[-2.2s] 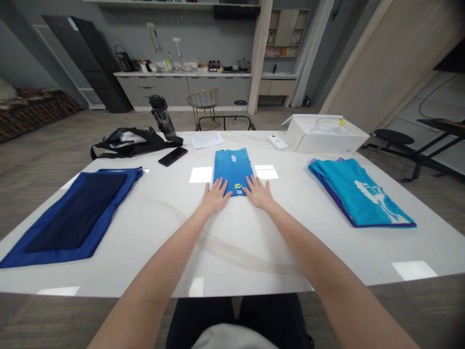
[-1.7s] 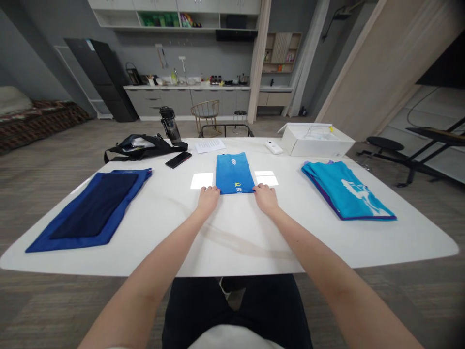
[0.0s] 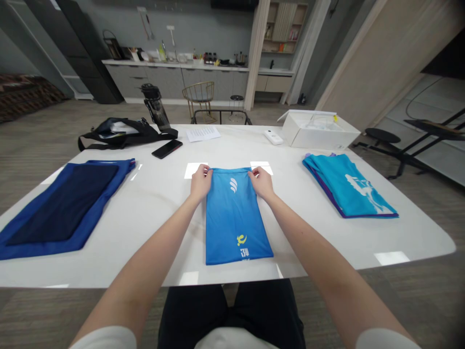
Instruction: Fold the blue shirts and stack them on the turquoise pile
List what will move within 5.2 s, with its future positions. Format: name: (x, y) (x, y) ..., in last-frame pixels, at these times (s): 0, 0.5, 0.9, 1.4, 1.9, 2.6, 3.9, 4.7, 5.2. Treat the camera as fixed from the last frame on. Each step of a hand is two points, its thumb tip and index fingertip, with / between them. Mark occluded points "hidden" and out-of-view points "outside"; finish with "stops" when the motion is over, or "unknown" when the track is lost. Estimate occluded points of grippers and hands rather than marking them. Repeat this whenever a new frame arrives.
bright blue shirt with white and yellow logos: (235, 212) (236, 215) (236, 214) (237, 214) (237, 213) (237, 214) (236, 212) (237, 207) (286, 201)
left hand: (211, 171)/(210, 171) (231, 187)/(230, 178) (214, 180)/(209, 172) (217, 180)/(212, 178) (217, 183)/(211, 182) (218, 180)/(215, 181) (221, 176)/(214, 181) (219, 170)/(218, 173) (257, 147)/(256, 147)
right hand: (250, 173)/(251, 175) (234, 183)/(234, 175) (248, 176)/(252, 172) (244, 178)/(247, 177) (243, 178)/(247, 179) (244, 177)/(245, 180) (243, 173)/(252, 176) (251, 169)/(254, 174) (327, 155)/(322, 163)

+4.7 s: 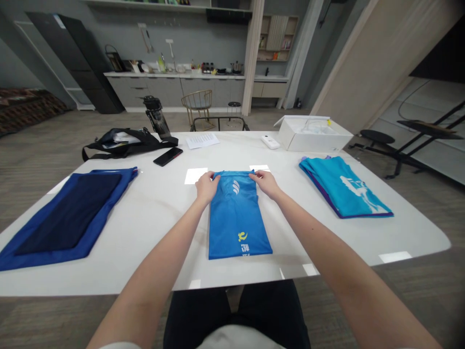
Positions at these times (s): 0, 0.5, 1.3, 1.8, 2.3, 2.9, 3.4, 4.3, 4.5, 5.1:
bright blue shirt with white and yellow logos: (237, 211) (272, 199) (464, 253) (417, 218) (340, 192) (344, 190) (351, 187) (345, 188) stops
left hand: (219, 176)/(218, 179) (253, 154)/(252, 155) (419, 196)/(406, 200) (386, 176)/(378, 181) unknown
right hand: (249, 174)/(252, 179) (316, 160)/(313, 168) outside (455, 165)/(440, 173) (351, 152)/(349, 155) (342, 176)/(337, 171) (360, 195)/(354, 187) (256, 208)/(254, 209) (207, 208)/(205, 210) (100, 211)/(93, 208)

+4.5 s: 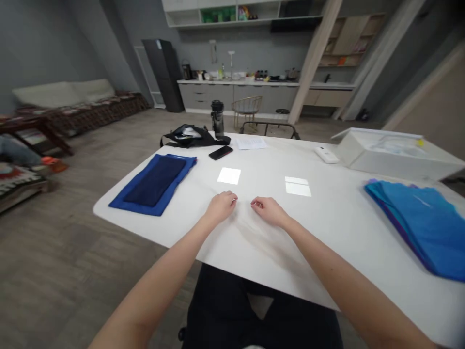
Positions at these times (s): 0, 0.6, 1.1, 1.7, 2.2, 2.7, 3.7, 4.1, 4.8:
navy T-shirt with patterned shoulders: (157, 179) (150, 176) (170, 175) (287, 220) (277, 219) (283, 219) (288, 224) (270, 217) (275, 216)
left hand: (233, 201)/(237, 201) (157, 193)/(159, 194) (194, 187)/(196, 189) (281, 210)/(283, 213) (262, 213)/(263, 211) (257, 204)/(258, 208) (254, 195)/(255, 195) (224, 187)/(221, 188) (249, 185)/(247, 186)
right hand: (253, 206)/(251, 207) (171, 186)/(167, 183) (205, 179)/(201, 178) (346, 227)/(337, 222) (280, 214)/(279, 215) (342, 242)/(342, 245) (274, 201)/(274, 203) (317, 210)/(317, 215) (321, 210)/(322, 208)

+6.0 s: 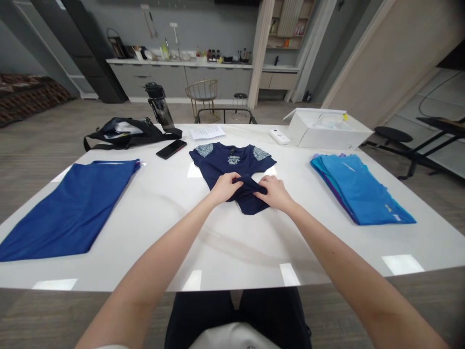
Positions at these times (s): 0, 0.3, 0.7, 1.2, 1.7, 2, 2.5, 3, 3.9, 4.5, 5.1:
navy T-shirt with patterned shoulders: (235, 175) (234, 189) (231, 208) (230, 208) (239, 215) (239, 217) (238, 217) (239, 218) (240, 208) (241, 206) (240, 203)
left hand: (241, 183)/(243, 183) (217, 226)/(224, 223) (218, 270)/(221, 262) (205, 258)/(211, 247) (193, 268)/(196, 261) (210, 245)/(213, 243) (220, 187)/(220, 181) (220, 161)/(213, 155) (212, 156)/(204, 149) (205, 159)/(193, 154) (238, 202)/(237, 189)
right hand: (254, 193)/(257, 190) (249, 234)/(247, 228) (253, 263)/(252, 244) (270, 253)/(261, 250) (312, 263)/(305, 261) (281, 240)/(276, 238) (259, 179)/(259, 176) (251, 160)/(257, 155) (258, 154)/(264, 150) (268, 158)/(277, 156) (260, 193)/(264, 183)

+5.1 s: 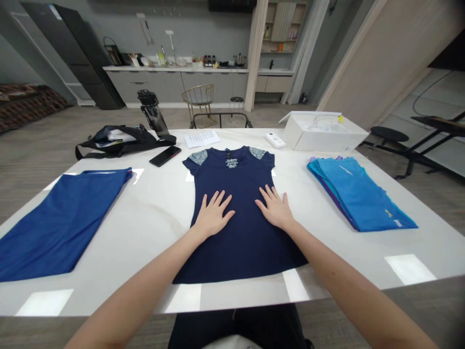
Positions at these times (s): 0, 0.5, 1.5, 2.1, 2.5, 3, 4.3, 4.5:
navy T-shirt with patterned shoulders: (235, 210) (236, 213) (237, 217) (237, 221) (237, 224) (240, 216) (235, 215) (234, 214)
left hand: (233, 210)/(231, 196) (228, 248)/(229, 225) (228, 268)/(229, 244) (234, 188)/(231, 189) (239, 170)/(239, 169) (255, 151)/(259, 147) (232, 163)/(228, 165) (230, 153)/(229, 156)
right hand: (256, 200)/(260, 188) (261, 226)/(265, 209) (265, 268)/(267, 244) (251, 189)/(253, 190) (269, 163)/(270, 162) (275, 160)/(278, 160) (239, 154)/(238, 152) (241, 151)/(241, 153)

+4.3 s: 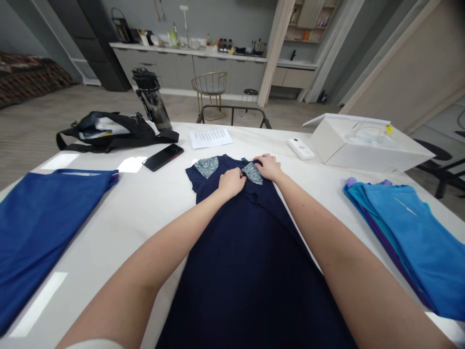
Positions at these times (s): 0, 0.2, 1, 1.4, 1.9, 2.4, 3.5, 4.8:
navy T-shirt with patterned shoulders: (244, 246) (244, 246) (229, 269) (229, 269) (233, 294) (231, 310) (231, 288) (232, 256)
left hand: (247, 177)/(242, 178) (246, 165)/(244, 168) (241, 222)/(250, 218) (261, 302)/(272, 282) outside outside outside (219, 208)/(224, 203)
right hand: (256, 163)/(254, 160) (258, 160)/(257, 162) (256, 228)/(257, 228) (283, 303)/(283, 289) outside outside outside (233, 179)/(235, 175)

